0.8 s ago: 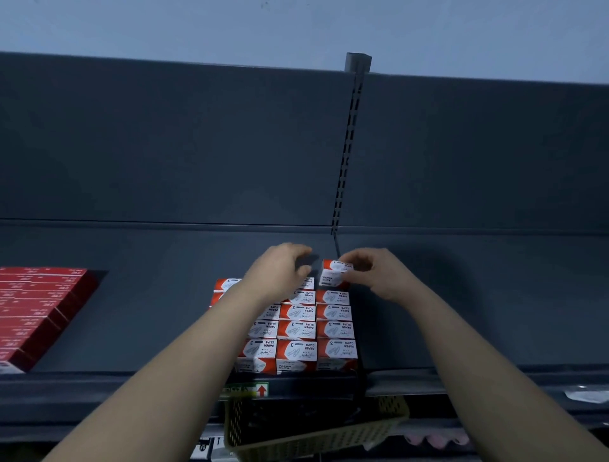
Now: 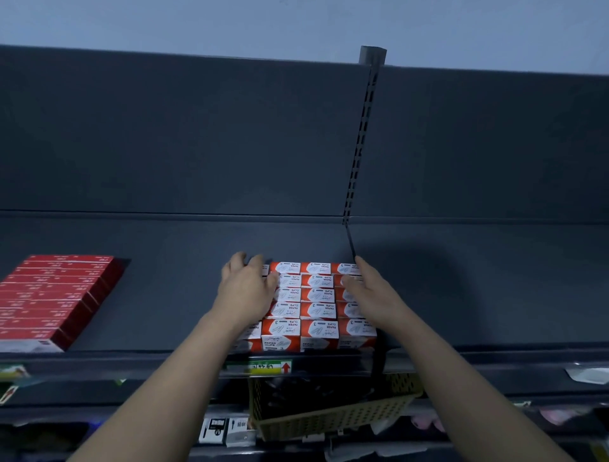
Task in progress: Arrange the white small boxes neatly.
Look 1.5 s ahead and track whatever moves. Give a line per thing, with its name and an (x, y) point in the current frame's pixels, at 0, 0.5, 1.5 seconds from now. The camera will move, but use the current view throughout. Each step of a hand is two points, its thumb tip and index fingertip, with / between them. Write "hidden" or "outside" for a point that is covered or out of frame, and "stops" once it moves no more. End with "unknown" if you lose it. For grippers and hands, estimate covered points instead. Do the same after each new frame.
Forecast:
left hand: (276, 269)/(263, 252) (274, 266)/(269, 246) (259, 288)/(250, 279)
right hand: (344, 272)/(356, 254) (333, 270)/(336, 251) (333, 285)/(330, 280)

